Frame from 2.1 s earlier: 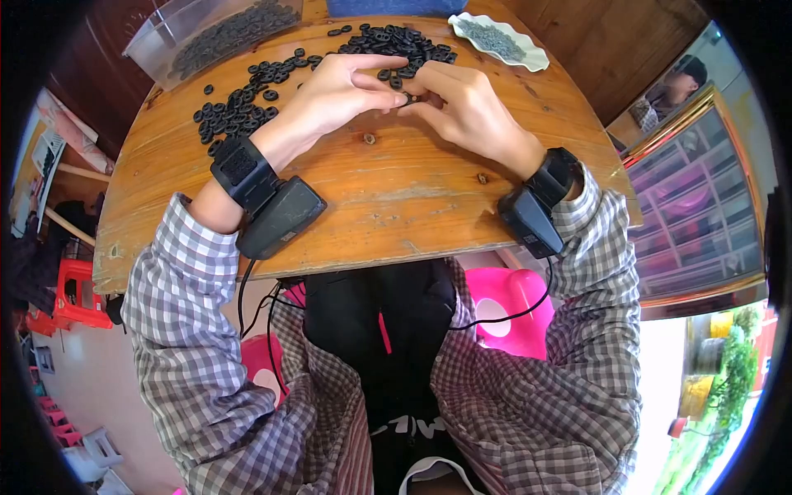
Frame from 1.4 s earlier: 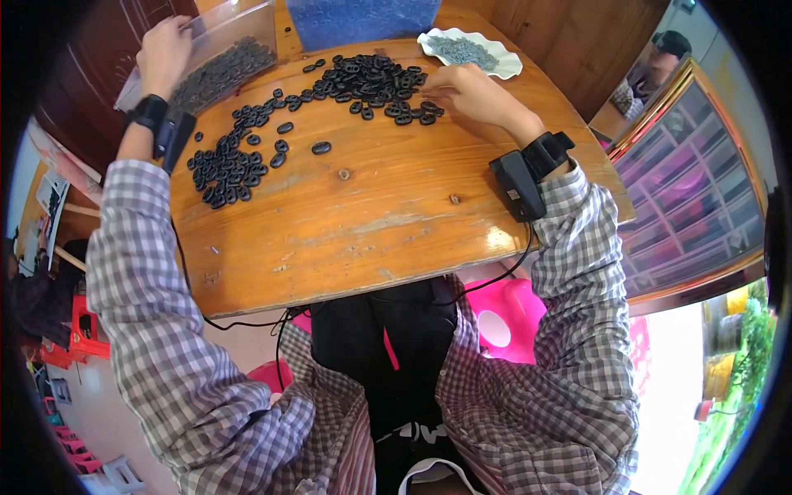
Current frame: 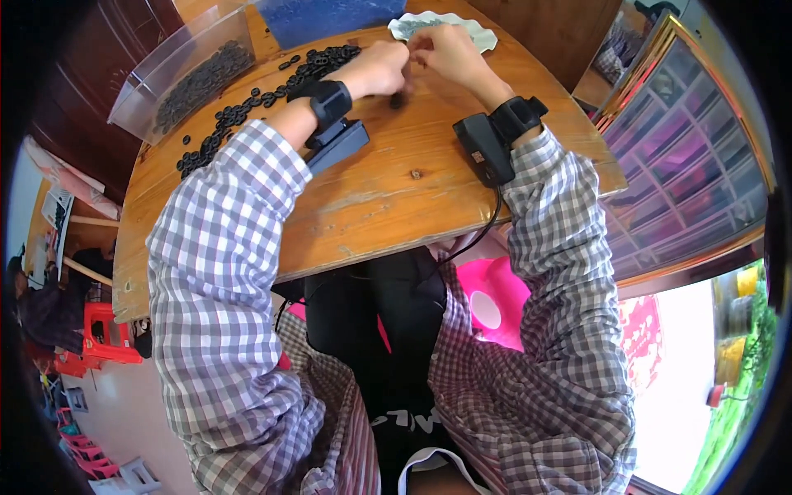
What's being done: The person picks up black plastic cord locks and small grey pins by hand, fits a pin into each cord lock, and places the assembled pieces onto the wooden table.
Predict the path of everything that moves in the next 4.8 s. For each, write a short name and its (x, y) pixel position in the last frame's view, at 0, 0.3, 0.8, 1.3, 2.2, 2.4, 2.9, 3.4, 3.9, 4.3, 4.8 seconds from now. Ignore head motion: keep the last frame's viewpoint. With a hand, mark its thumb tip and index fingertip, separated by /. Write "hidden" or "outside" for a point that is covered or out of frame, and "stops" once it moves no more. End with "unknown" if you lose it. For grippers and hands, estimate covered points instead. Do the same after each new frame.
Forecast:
black oval cord lock: hidden (369, 96) (338, 115) (340, 118) (331, 100) (325, 102) (310, 105) (323, 104) (333, 109) stops
left hand: (405, 84)/(398, 71) (357, 90)/(363, 82) (325, 109)/(327, 102) (329, 111)/(328, 107) (325, 97)/(318, 92) (302, 131)/(300, 122) (311, 103)/(318, 100) (316, 103)/(323, 102) (322, 110)/(326, 106) stops
right hand: (414, 51)/(409, 44) (360, 65)/(360, 65) (345, 100)/(341, 101) (346, 104)/(348, 107) (339, 101)/(345, 100) (348, 100)/(348, 97) (348, 104)/(339, 99) (342, 109)/(345, 111) (343, 108)/(348, 110) (341, 113)/(349, 117) (342, 103)/(344, 109)

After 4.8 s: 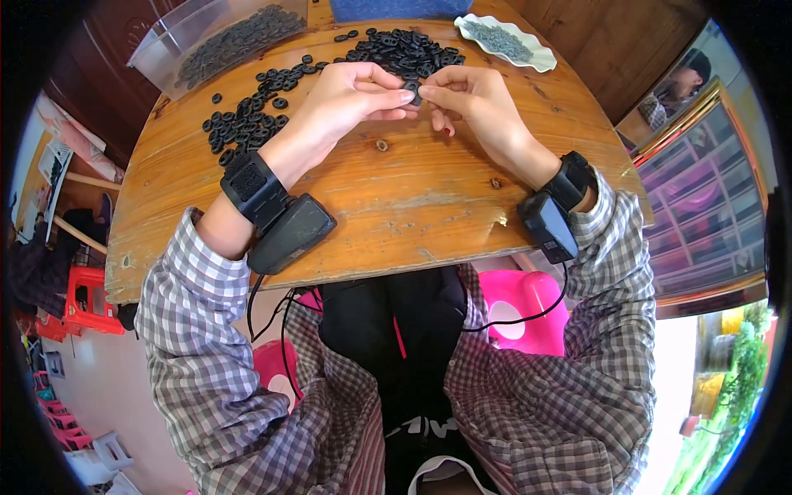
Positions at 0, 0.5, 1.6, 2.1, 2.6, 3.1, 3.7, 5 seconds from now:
black oval cord lock: (413, 93) (418, 110) hidden hidden hidden hidden hidden hidden
left hand: (406, 91)/(405, 89) (408, 101)/(411, 83) outside (340, 13)/(343, 4) (369, 87)/(374, 72) (396, 87)/(399, 89) (402, 94)/(405, 100) unknown
right hand: (425, 89)/(422, 96) (420, 120)/(417, 97) (524, 58)/(520, 49) (517, 69)/(506, 53) (519, 60)/(514, 57) (516, 56)/(514, 53) (527, 49)/(523, 39) (529, 49)/(528, 40)

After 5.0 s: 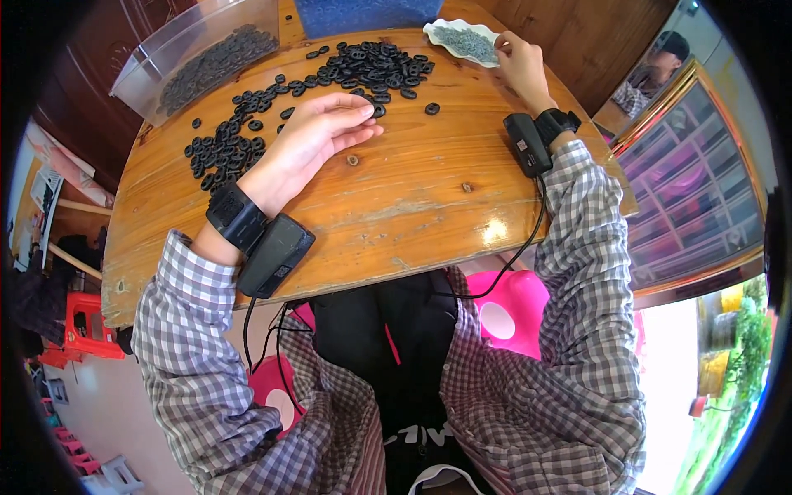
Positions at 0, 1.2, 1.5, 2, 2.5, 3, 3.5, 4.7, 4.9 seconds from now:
black oval cord lock: hidden (378, 111) (366, 109) hidden hidden hidden hidden (362, 110) (357, 109)
right hand: (499, 49)/(498, 40) (493, 56)/(498, 52) (495, 53)/(494, 48) (472, 49)/(474, 45) (399, 100)/(392, 94) (422, 68)/(425, 64) (393, 96)/(396, 89) (380, 111)/(375, 101) (385, 103)/(384, 93)

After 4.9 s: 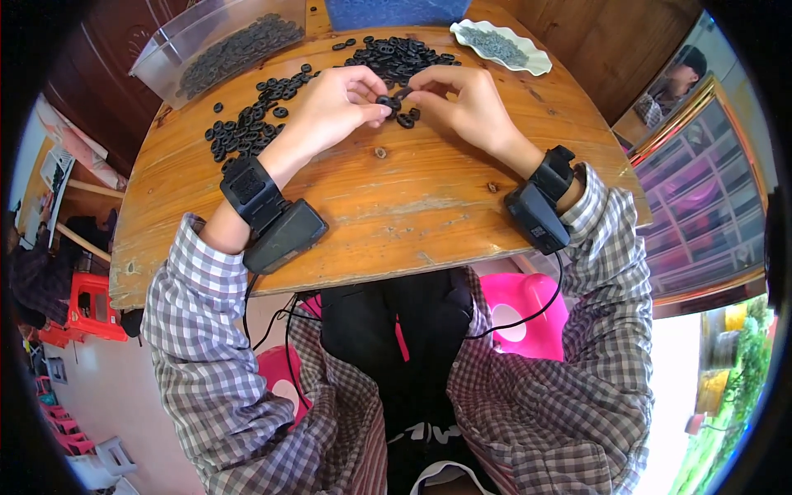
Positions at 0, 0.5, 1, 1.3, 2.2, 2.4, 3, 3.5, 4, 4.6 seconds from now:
black oval cord lock: (385, 103) (395, 106) (395, 106) (397, 108) (405, 105) (406, 101) (408, 107) (408, 110) (402, 101) (392, 96)
left hand: (387, 112)/(385, 98) (392, 110)/(396, 98) (388, 104)/(391, 102) (392, 105)/(395, 103) (393, 100)/(397, 96) (392, 99)/(398, 95) (399, 103)/(399, 99) (402, 107)/(404, 104) (395, 100)/(396, 95) (381, 118)/(384, 106)
right hand: (414, 99)/(413, 88) (410, 107)/(410, 98) (416, 102)/(410, 96) (416, 103)/(410, 98) (415, 98)/(415, 90) (416, 97)/(414, 88) (421, 95)/(424, 102) (419, 102)/(428, 115) (411, 104)/(412, 102) (431, 77)/(428, 71)

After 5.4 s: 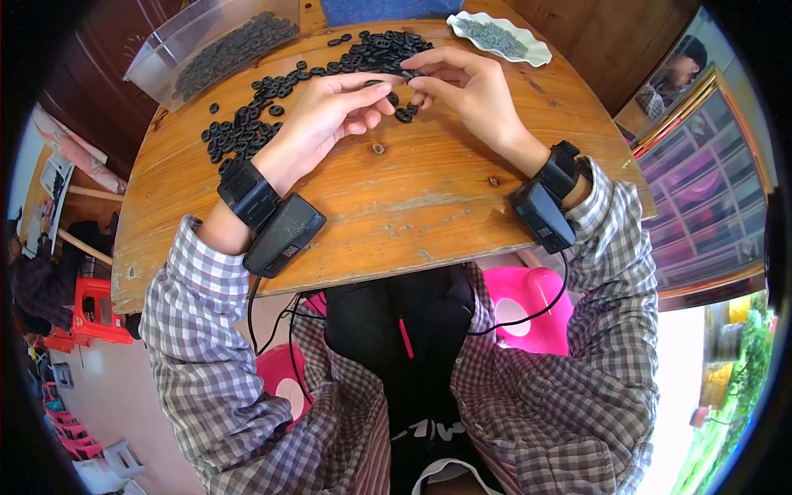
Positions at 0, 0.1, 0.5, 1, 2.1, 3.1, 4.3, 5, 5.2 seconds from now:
black oval cord lock: (374, 84) (375, 85) (381, 82) (393, 87) (394, 91) (395, 91) (346, 56) hidden hidden
black oval cord lock: (408, 74) (409, 76) (405, 79) (399, 93) (399, 95) (399, 97) (347, 59) hidden hidden
left hand: (387, 90)/(398, 84) (385, 90)/(400, 83) (376, 83)/(391, 75) (385, 90)/(393, 86) (381, 92)/(389, 94) (388, 95)/(391, 92) (340, 50)/(340, 44) (313, 1)/outside (389, 93)/(398, 79)
right hand: (417, 81)/(408, 68) (417, 82)/(408, 69) (415, 88)/(404, 71) (410, 92)/(409, 84) (409, 93)/(408, 99) (406, 99)/(407, 96) (455, 65)/(455, 39) (512, 65)/(500, 50) (514, 63)/(504, 53)

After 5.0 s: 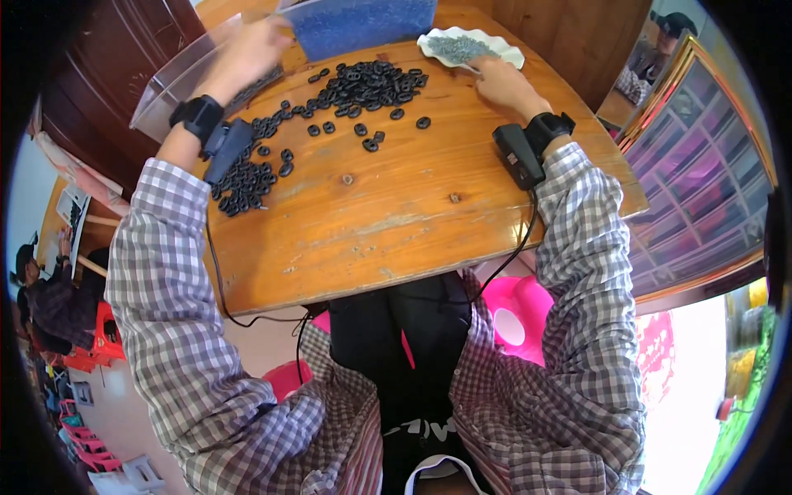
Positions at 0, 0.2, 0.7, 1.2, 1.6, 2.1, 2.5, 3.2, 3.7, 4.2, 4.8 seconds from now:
black oval cord lock: (360, 129) (365, 127) (358, 117) (376, 138) (379, 140) (371, 129) (372, 130) hidden hidden (369, 115) (371, 119)
left hand: (287, 46)/(294, 31) (363, 125)/(372, 109) (358, 125)/(357, 123) (368, 136)/(374, 131) (374, 139)/(383, 133) (362, 129)/(369, 123) (365, 131)/(370, 124) (351, 127)/(353, 118) (358, 125)/(360, 113) (364, 118)/(368, 115) (363, 119)/(368, 119)
right hand: (486, 78)/(474, 64) (488, 76)/(478, 66) (494, 64)/(486, 58) (495, 57)/(486, 49) (495, 55)/(487, 46) (390, 113)/(375, 103) (393, 120)/(377, 109) (404, 114)/(403, 102) (390, 131)/(388, 123) (386, 116)/(380, 107) (385, 114)/(379, 108)

